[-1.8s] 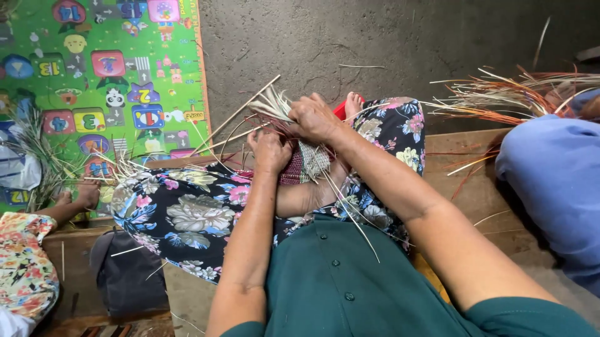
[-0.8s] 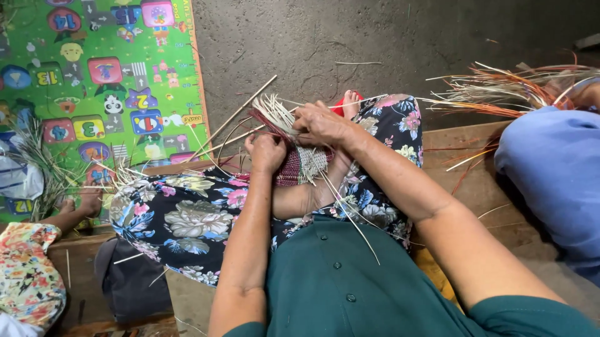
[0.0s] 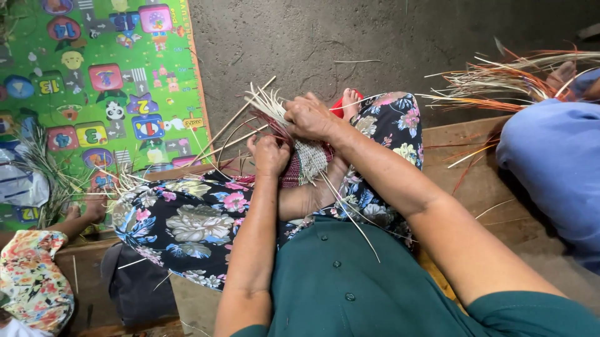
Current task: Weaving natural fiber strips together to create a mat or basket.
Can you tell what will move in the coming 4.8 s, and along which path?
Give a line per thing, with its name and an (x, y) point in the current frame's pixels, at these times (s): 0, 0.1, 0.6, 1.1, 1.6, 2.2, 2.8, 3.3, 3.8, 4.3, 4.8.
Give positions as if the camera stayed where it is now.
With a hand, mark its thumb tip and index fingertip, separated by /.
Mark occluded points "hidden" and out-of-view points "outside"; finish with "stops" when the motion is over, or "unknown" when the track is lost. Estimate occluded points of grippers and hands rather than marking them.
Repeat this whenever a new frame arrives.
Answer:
right hand: (287, 130)/(295, 126) (288, 136)/(296, 131) (288, 128)/(294, 123) (298, 134)/(298, 129) (297, 137)/(298, 131) (294, 128)/(297, 124) (282, 126)/(284, 121) (300, 134)/(297, 131) (298, 129)/(295, 129) (299, 133)/(296, 130) (302, 139)/(300, 135)

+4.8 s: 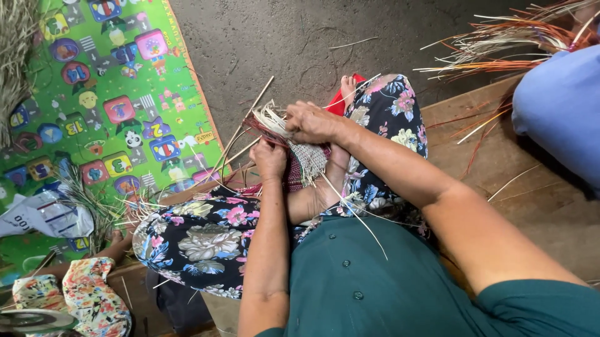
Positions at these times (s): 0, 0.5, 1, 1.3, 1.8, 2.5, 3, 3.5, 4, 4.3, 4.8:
maroon and cream woven piece with loose fiber strands: (300, 157) (301, 155) (301, 155) (301, 156) (300, 158) (282, 154) (297, 159) (299, 158) stops
left hand: (278, 141)/(278, 141) (284, 146)/(282, 147) (285, 147)/(289, 146) (283, 148)/(285, 146) (284, 148)/(286, 147) (256, 133)/(254, 138) (273, 147)/(270, 149) (278, 144)/(281, 146) (279, 139)/(282, 143) (284, 139)/(284, 140) (279, 143)/(283, 141)
right hand: (295, 140)/(293, 137) (279, 127)/(279, 123) (286, 132)/(290, 132) (294, 131)/(292, 129) (286, 133)/(284, 129) (279, 124)/(274, 123) (278, 122)/(279, 120) (296, 136)/(294, 133) (288, 127)/(292, 121) (294, 133)/(289, 130) (290, 128)/(290, 128)

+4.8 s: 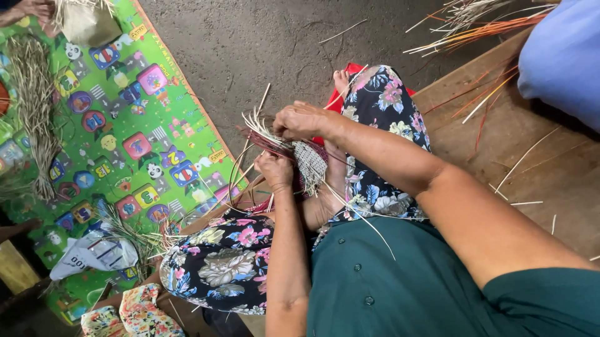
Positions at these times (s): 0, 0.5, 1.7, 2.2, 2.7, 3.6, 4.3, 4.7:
maroon and cream woven piece with loose fiber strands: (303, 161) (303, 161) (293, 177) (281, 181) (288, 175) (303, 165) (289, 173) (290, 170)
left hand: (281, 152)/(284, 149) (284, 149)/(284, 152) (275, 138)/(271, 145) (136, 118)/(146, 121) (199, 143)/(185, 122) (272, 132)/(266, 131) (304, 155)/(306, 143) (310, 150)/(311, 138)
right hand: (284, 137)/(285, 137) (273, 129)/(273, 132) (227, 165)/(218, 153) (464, 198)/(456, 199) (532, 270)/(533, 275) (279, 128)/(274, 121) outside (278, 126)/(290, 130)

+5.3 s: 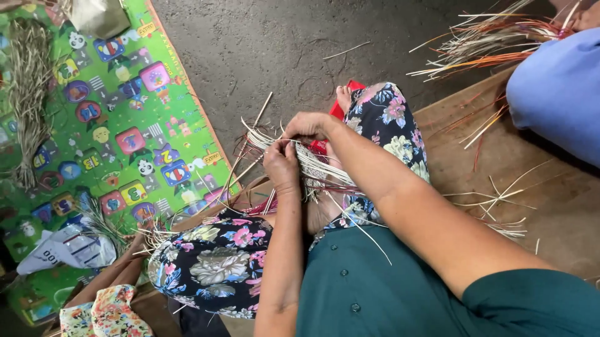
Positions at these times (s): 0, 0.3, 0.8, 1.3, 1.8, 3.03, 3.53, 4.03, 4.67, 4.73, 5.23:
left hand: (292, 145)/(289, 144) (292, 140)/(287, 143) (284, 143)/(281, 149) (294, 143)/(286, 143) (293, 146)/(288, 149) (294, 144)/(287, 142) (284, 140)/(286, 137) (285, 141)/(273, 143) (279, 131)/(274, 134) (279, 135)/(276, 136) (273, 149)/(268, 146)
right hand: (286, 138)/(288, 138) (280, 148)/(288, 146) (284, 140)/(294, 141) (323, 46)/(313, 49) (239, 142)/(223, 143) (328, 11)/(321, 11) (265, 133)/(273, 134) (289, 103)/(287, 110) (233, 162)/(233, 168) (248, 138)/(255, 143) (289, 98)/(289, 107)

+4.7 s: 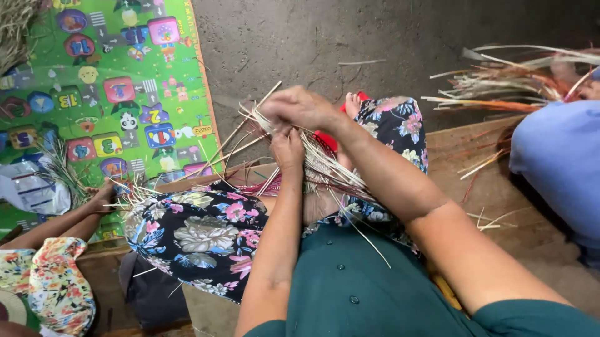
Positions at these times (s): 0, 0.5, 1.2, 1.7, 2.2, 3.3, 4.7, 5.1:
maroon and cream woven piece with loose fiber strands: (308, 169) (306, 171) (301, 167) (302, 165) (302, 167) (305, 170) (295, 164) (297, 164)
left hand: (293, 120)/(288, 121) (286, 133)/(281, 128) (278, 158)/(276, 159) (279, 162)/(280, 161) (275, 168)/(276, 167) (204, 271)/(209, 265) (276, 157)/(279, 151) (275, 158)/(277, 152)
right hand: (270, 112)/(274, 120) (312, 88)/(309, 96) (278, 118)/(277, 118) (304, 122)/(301, 119) (300, 125)/(303, 124) (304, 131)/(308, 129) (296, 144)/(289, 138) (286, 141)/(286, 140)

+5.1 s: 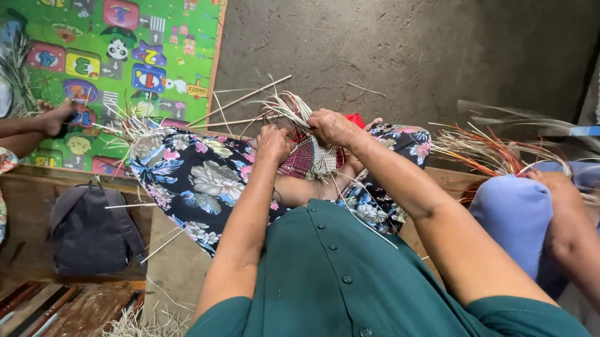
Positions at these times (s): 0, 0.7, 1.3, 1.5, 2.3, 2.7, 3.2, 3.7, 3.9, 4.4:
right hand: (313, 131)/(313, 130) (304, 140)/(306, 137) (300, 147)/(305, 142) (299, 139)/(304, 137) (306, 151)/(309, 147) (298, 139)/(296, 133) (304, 145)/(307, 141) (295, 132)/(297, 128) (303, 139)/(304, 135) (304, 142)/(309, 140)

